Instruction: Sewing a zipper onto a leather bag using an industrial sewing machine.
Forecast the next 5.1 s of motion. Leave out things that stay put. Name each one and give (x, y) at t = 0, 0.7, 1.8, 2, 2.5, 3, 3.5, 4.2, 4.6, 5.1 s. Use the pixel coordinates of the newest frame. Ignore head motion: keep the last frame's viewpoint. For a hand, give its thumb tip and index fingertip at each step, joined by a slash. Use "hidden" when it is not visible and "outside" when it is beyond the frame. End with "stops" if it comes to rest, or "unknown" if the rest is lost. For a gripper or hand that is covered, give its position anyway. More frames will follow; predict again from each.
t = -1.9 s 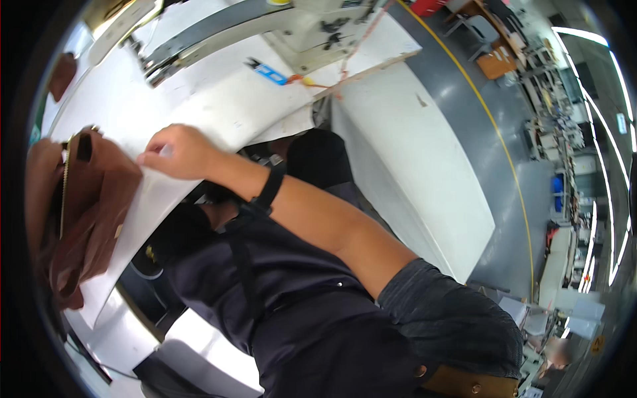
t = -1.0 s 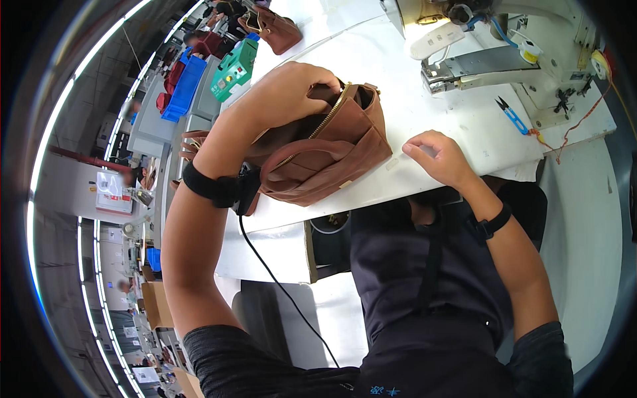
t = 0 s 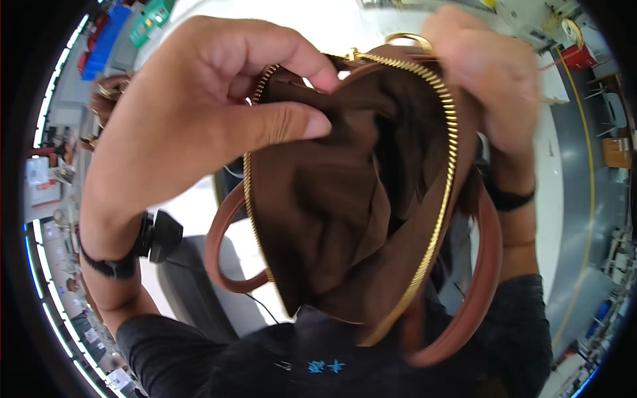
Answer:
brown leather handbag with gold zipper: (363, 189) (366, 209) (367, 203) (368, 203) (365, 207) (370, 204) (369, 206) (374, 208) stops
left hand: (299, 132)/(318, 92) (303, 141)/(317, 126) (309, 142)/(324, 122) (314, 137)/(328, 125) (321, 132)/(321, 128) (328, 138)/(329, 127) (320, 138)/(328, 127) (339, 137)/(330, 136) (320, 145)/(338, 125) (322, 133)/(331, 130)
right hand: (442, 61)/(443, 89) (366, 82)/(362, 108) (384, 78)/(364, 91) (380, 83)/(364, 99) (377, 82)/(373, 105) (394, 80)/(376, 91) (388, 84)/(379, 111) (397, 83)/(384, 96) (395, 90)/(390, 108) (388, 88)/(390, 112)

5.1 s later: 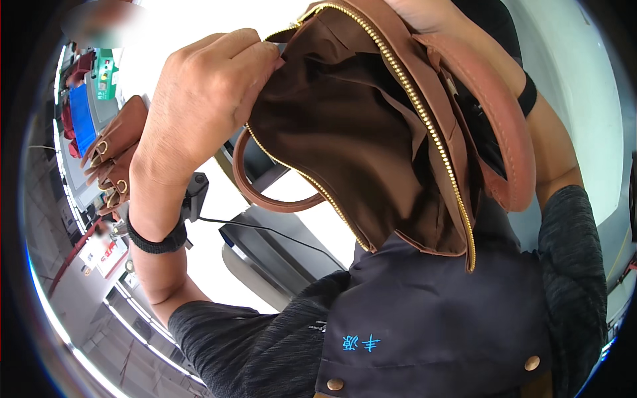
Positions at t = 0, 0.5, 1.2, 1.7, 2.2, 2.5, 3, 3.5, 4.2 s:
left hand: (262, 66)/(268, 56) (290, 64)/(294, 53) (295, 52)/(285, 68) (283, 81)/(277, 53) (286, 63)/(279, 58) (287, 46)/(280, 66) (277, 75)/(262, 33) (283, 63)/(286, 51) (292, 52)/(286, 53)

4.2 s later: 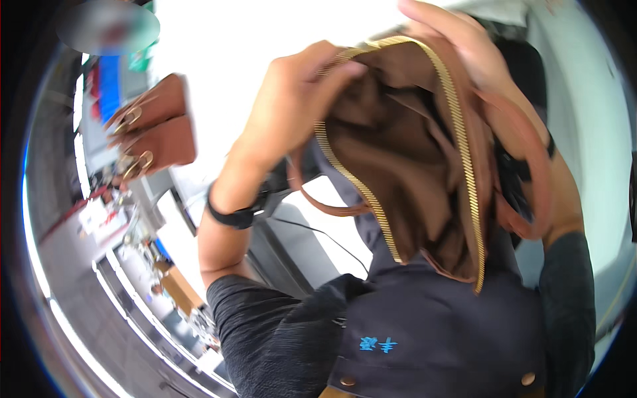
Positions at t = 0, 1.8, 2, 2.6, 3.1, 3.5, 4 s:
brown leather handbag with gold zipper: (413, 154) (412, 152) (411, 148) (410, 153) (406, 149) stops
left hand: (354, 71)/(347, 70) (348, 65)/(338, 84) (333, 80)/(338, 59) (343, 81)/(334, 75) (361, 65)/(347, 84) (345, 62)/(352, 71) (329, 67)/(350, 68)
right hand: (408, 4)/(423, 32) (393, 5)/(383, 26) (395, 3)/(383, 23) (389, 8)/(393, 36) (391, 9)/(417, 38) (400, 4)/(430, 39) (396, 5)/(433, 41)

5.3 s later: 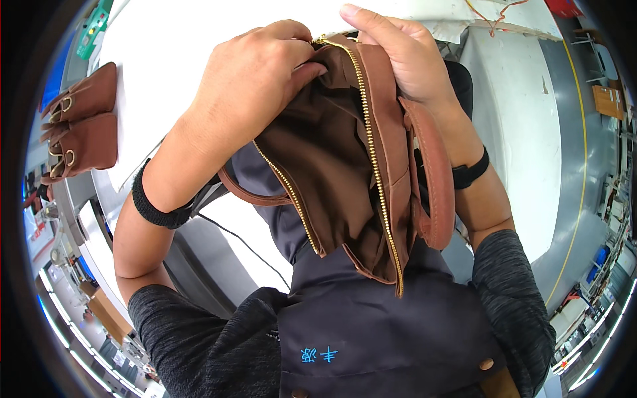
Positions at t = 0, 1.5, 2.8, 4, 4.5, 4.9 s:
brown leather handbag with gold zipper: (343, 159) (367, 134) (384, 129) (375, 146) (384, 140) (375, 141)
left hand: (313, 64)/(301, 57) (354, 42)/(351, 37) (406, 49)/(405, 41) (399, 55)/(389, 44) (379, 59)/(388, 35) (375, 52)/(373, 42)
right hand: (348, 16)/(361, 53) (390, 9)/(385, 34) (451, 28)/(434, 41) (446, 18)/(420, 32) (455, 20)/(446, 45) (452, 18)/(442, 39)

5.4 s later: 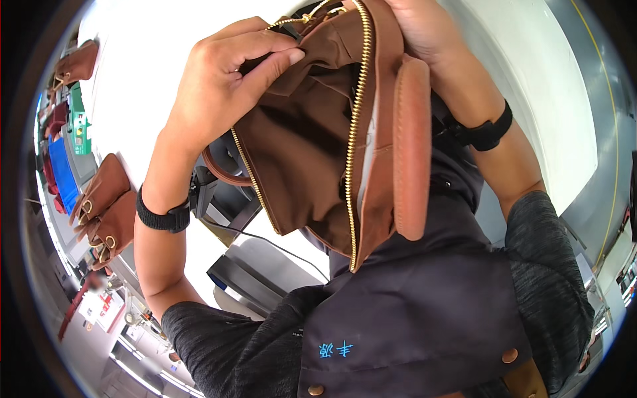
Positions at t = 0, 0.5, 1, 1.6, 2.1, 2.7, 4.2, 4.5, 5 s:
left hand: (294, 58)/(292, 47) (306, 52)/(304, 39) (298, 64)/(297, 49) (299, 65)/(304, 56) (266, 75)/(280, 53) (270, 74)/(280, 58) (268, 79)/(278, 64) (265, 77)/(274, 65) (270, 83)/(278, 74)
right hand: outside outside outside outside outside outside/(314, 0) outside/(314, 5) outside/(309, 4) outside/(319, 5)

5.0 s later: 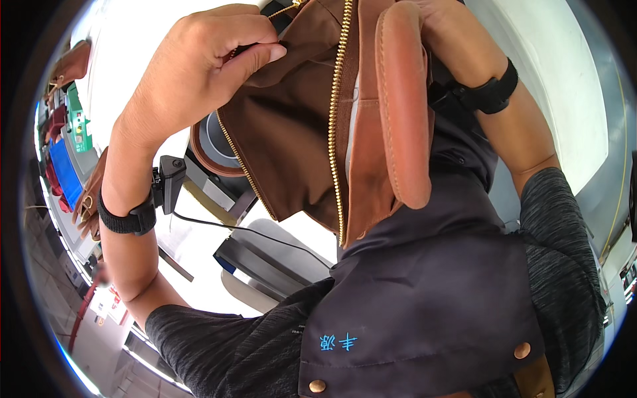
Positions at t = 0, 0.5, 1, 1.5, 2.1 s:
brown leather handbag with gold zipper: (323, 111) (320, 115) (320, 109) (318, 120) (57, 230)
left hand: (261, 52)/(269, 42) (282, 43)/(255, 51) (253, 59)/(250, 5) (258, 64)/(260, 49) unknown

